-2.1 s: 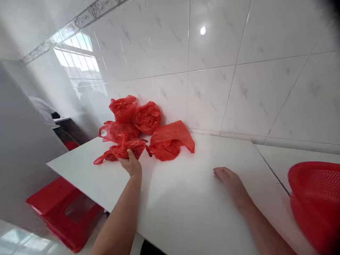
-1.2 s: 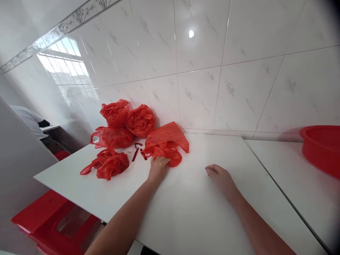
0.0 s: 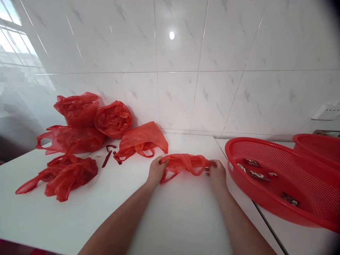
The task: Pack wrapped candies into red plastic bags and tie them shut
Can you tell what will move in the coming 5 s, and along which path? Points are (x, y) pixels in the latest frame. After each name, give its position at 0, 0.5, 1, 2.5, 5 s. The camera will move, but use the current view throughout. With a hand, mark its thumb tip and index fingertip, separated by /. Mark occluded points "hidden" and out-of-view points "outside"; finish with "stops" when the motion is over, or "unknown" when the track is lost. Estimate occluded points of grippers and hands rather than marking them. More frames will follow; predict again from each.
red plastic bag with loop handles: (185, 164) (185, 161) (182, 167) (191, 170) (191, 178)
left hand: (168, 161)/(167, 165) (174, 164)/(170, 165) (172, 163)/(171, 163) (166, 159)/(168, 155) unknown
right hand: (207, 164)/(206, 162) (191, 164)/(189, 166) (195, 173)/(194, 171) (189, 166)/(189, 157) (192, 181)/(189, 177)

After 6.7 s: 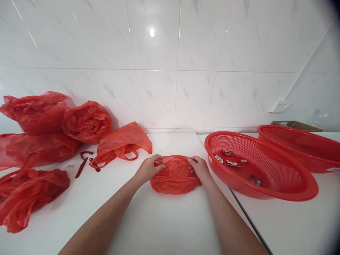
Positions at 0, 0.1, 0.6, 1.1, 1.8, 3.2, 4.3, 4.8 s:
red plastic colander basket: (258, 166) (258, 166) (258, 166) (268, 174) (272, 181) stops
handful of dark red wrapped candies: (229, 159) (229, 159) (229, 159) (229, 159) hidden (203, 156) (173, 174) (173, 174)
left hand: (163, 166)/(163, 160) (160, 163)/(161, 159) (153, 160)/(146, 149) (153, 160)/(146, 151) (154, 161)/(147, 151) (150, 163)/(151, 159) stops
right hand: (189, 158)/(188, 161) (191, 156)/(190, 160) (230, 166)/(232, 157) (263, 227)/(241, 204) (268, 196)/(260, 180) (204, 165)/(194, 161) (222, 178)/(232, 183) (264, 190)/(264, 186)

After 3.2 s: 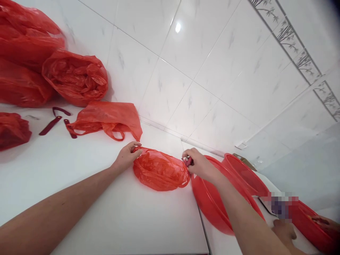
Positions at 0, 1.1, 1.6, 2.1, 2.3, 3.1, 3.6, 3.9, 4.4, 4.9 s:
red plastic bag with loop handles: (161, 171) (159, 171) (158, 170) (159, 171) (159, 171) (158, 170) (160, 166) (161, 166) (167, 160) (167, 160)
handful of dark red wrapped candies: (188, 161) (156, 167) (156, 167) (156, 167) (156, 167) (156, 167) (156, 167) (156, 167) (156, 163) (153, 167)
dark red wrapped candy: hidden hidden hidden hidden (216, 171) (170, 160) (171, 159) (171, 160) (170, 158) (168, 161)
left hand: (143, 150)/(142, 146) (142, 151)/(142, 148) (143, 151)/(142, 148) (143, 151)/(142, 148) (143, 151)/(142, 148) (143, 153)/(142, 149) (141, 155)/(142, 142) (139, 157)/(143, 143) (155, 172)/(159, 175) (152, 176)/(149, 185)
right hand: (191, 168)/(184, 162) (198, 182)/(203, 188) (220, 198)/(222, 196) unknown

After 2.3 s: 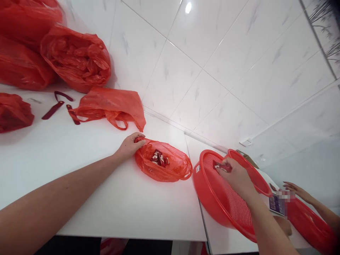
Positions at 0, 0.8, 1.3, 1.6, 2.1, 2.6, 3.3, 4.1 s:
red plastic bag with loop handles: (162, 162) (161, 162) (163, 157) (164, 158) (171, 152) stops
dark red wrapped candy: (222, 166) (172, 155) (172, 155) (172, 157) (171, 155) (168, 158) (167, 156) (170, 155)
left hand: (146, 142)/(145, 139) (146, 143)/(145, 139) (144, 145)/(145, 133) (142, 147)/(146, 134) (158, 163)/(162, 166) (155, 167)/(151, 175) (151, 168)/(156, 160) (157, 166)/(161, 164)
right hand: (218, 169)/(222, 172) (173, 155)/(171, 154) (175, 155)/(172, 153) (175, 156)/(172, 155) (168, 158)/(166, 156) (170, 158)/(165, 155) (172, 156)/(169, 156) (173, 155)/(170, 154)

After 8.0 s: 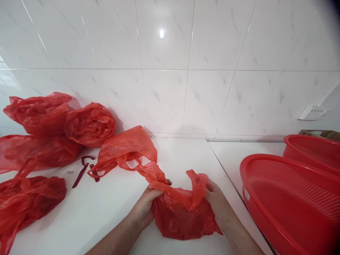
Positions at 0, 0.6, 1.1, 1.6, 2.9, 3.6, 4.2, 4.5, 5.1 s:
red plastic bag with loop handles: (183, 212) (183, 218) (185, 226) (186, 223) (191, 222) (205, 216) (155, 216) (70, 204) (48, 210)
left hand: (165, 188)/(168, 182) (167, 186)/(169, 192) (188, 207)/(186, 196) (176, 192)/(176, 201) (178, 204)/(179, 207) (198, 249)/(198, 239) (149, 223)/(152, 205) (77, 209)/(70, 184) (151, 183)/(149, 172)
right hand: (198, 184)/(196, 180) (197, 190)/(187, 193) (183, 195)/(181, 205) (192, 188)/(184, 207) (196, 187)/(189, 183) (202, 180)/(201, 174) (192, 188)/(191, 187) (191, 188)/(190, 187) (188, 190)/(188, 188)

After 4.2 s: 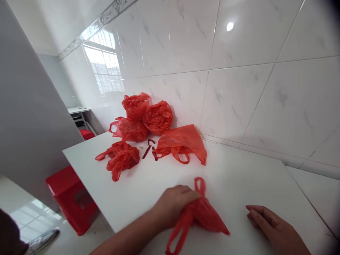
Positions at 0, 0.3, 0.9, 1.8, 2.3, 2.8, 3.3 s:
red plastic bag with loop handles: (202, 213) (143, 167) (134, 165) hidden hidden hidden hidden
flat red plastic bag: (182, 142) (182, 142) (182, 142) (192, 145) (198, 146) stops
folded red plastic bag: hidden hidden hidden (237, 206) (238, 208) (235, 212) (248, 200)
left hand: (198, 215)/(203, 201) (149, 172)/(148, 154) (198, 180)/(197, 169) unknown
right hand: (251, 211)/(248, 209) (248, 210)/(245, 208) (245, 210)/(242, 208) (268, 229)/(245, 213) (296, 227)/(280, 213) (261, 222)/(255, 210) (306, 221)/(301, 217)

